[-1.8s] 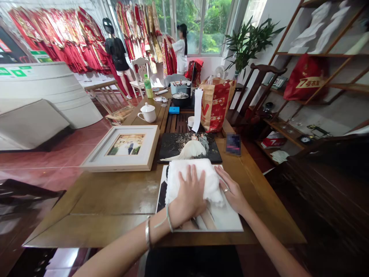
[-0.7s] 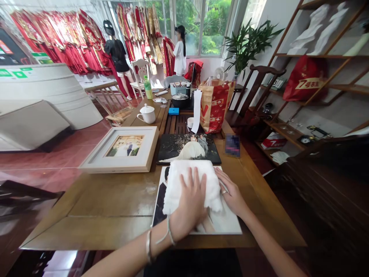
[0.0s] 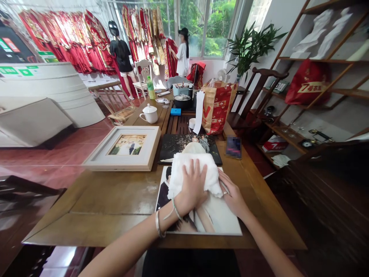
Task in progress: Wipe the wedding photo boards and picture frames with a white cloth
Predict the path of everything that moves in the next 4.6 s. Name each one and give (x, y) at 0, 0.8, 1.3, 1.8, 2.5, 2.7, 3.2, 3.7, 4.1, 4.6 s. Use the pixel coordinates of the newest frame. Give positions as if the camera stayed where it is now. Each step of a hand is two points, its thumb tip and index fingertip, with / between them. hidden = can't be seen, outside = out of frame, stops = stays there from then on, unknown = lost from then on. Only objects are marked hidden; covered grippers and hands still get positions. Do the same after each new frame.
white cloth: (194, 175) (191, 178) (187, 215) (184, 183) (184, 176) (179, 189) (182, 188) (173, 206) (175, 203) (169, 188)
left hand: (208, 191)/(207, 165) (199, 194)/(203, 169) (193, 248)/(204, 202) (191, 204)/(198, 175) (190, 193)/(196, 167) (180, 213)/(193, 180) (186, 210)/(195, 178) (174, 234)/(187, 193) (175, 228)/(187, 192) (171, 209)/(181, 180)

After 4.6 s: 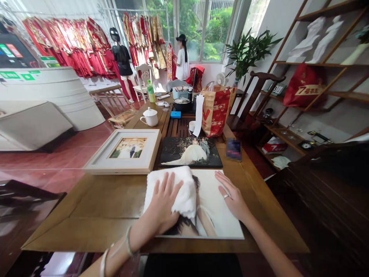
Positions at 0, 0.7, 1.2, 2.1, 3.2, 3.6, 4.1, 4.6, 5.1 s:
white cloth: (170, 192) (171, 188) (168, 231) (182, 231) (199, 207) (197, 183) (199, 206) (199, 195) (206, 202)
left hand: (172, 213)/(181, 183) (182, 197)/(180, 172) (167, 249)/(183, 212) (198, 262)/(201, 213) (214, 234)/(211, 193) (209, 202)/(207, 172) (214, 233)/(213, 192) (214, 219)/(210, 182) (220, 228)/(217, 189)

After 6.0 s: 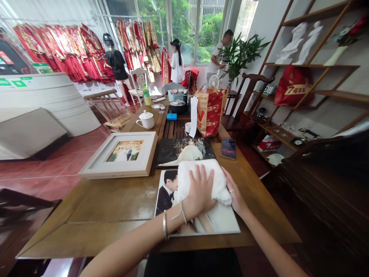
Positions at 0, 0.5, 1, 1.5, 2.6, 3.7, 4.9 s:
white cloth: (203, 182) (207, 232) (191, 183) (196, 230) (179, 186) (170, 181) (179, 234)
left hand: (217, 200)/(213, 170) (226, 263)/(225, 212) (208, 203)/(202, 172) (207, 276)/(213, 216) (183, 201)/(192, 177) (177, 192)/(182, 172) outside/(197, 218)
right hand: (226, 177)/(220, 166) (226, 178)/(218, 166) (216, 182)/(212, 170) (213, 185)/(213, 168) (212, 187)/(211, 171) stops

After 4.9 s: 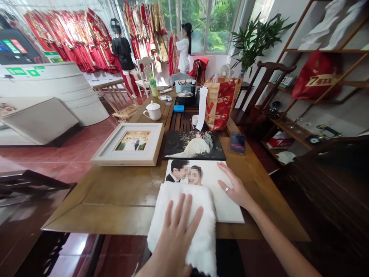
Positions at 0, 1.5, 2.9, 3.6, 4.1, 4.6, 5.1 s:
white cloth: (183, 222) (201, 188) (204, 228) (174, 206) (181, 190) (166, 207) (177, 189)
left hand: (178, 260)/(201, 209) (217, 213)/(215, 176) (217, 255)/(226, 220) (168, 239)/(191, 196) (181, 211)/(195, 180) (162, 240)/(184, 196) (181, 208)/(190, 179)
right hand: (219, 180)/(217, 164) (224, 175)/(218, 164) (223, 175)/(224, 160) (220, 178)/(221, 161) stops

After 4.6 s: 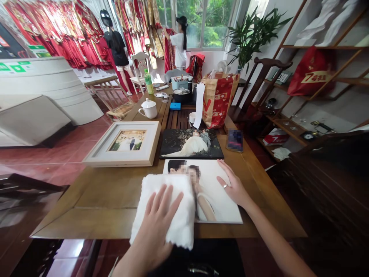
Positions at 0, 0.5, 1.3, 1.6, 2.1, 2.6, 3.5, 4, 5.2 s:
white cloth: (164, 209) (175, 189) (176, 197) (188, 178) (197, 207) (204, 212) (208, 214) (208, 174) (178, 213)
left hand: (160, 243)/(182, 196) (179, 208)/(188, 179) (181, 223)/(189, 185) (203, 196)/(199, 165) (211, 239)/(213, 191) (223, 245)/(221, 197) (227, 245)/(225, 198) (226, 191)/(218, 162) (179, 239)/(196, 200)
right hand: (218, 177)/(218, 160) (219, 176)/(218, 160) (218, 177)/(218, 160) (218, 177)/(218, 161) (219, 177)/(218, 161) (221, 176)/(218, 161) (224, 171)/(218, 161) (234, 166)/(224, 158) (220, 175)/(217, 163)

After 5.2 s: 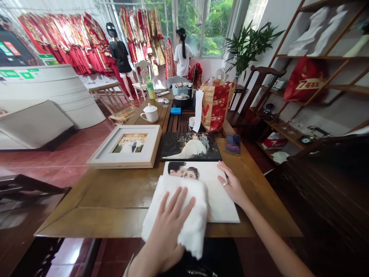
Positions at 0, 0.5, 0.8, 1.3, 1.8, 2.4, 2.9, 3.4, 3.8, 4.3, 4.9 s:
white cloth: (178, 212) (195, 187) (209, 190) (150, 209) (119, 199) stops
white wedding photo board with couple portrait: (197, 191) (198, 190) (198, 187) (199, 190) (199, 189) (199, 192) (195, 182) (250, 145) (211, 182) (200, 193) (201, 188)
left hand: (178, 238)/(195, 200) (209, 204)/(208, 174) (230, 210)/(225, 179) (148, 229)/(168, 198) (170, 213)/(167, 188) (171, 192)/(169, 187) (171, 181)/(164, 176) (187, 178)/(181, 169) (178, 182)/(178, 181) (175, 184)/(172, 179) (183, 199)/(166, 175)
right hand: (218, 176)/(215, 165) (231, 170)/(221, 162) (239, 167)/(224, 159) (218, 178)/(213, 167) (218, 178)/(218, 167) (219, 174)/(221, 162) (202, 208)/(187, 190) (243, 180)/(251, 162) (249, 192)/(243, 174) (240, 193)/(232, 185) (232, 192)/(234, 184)

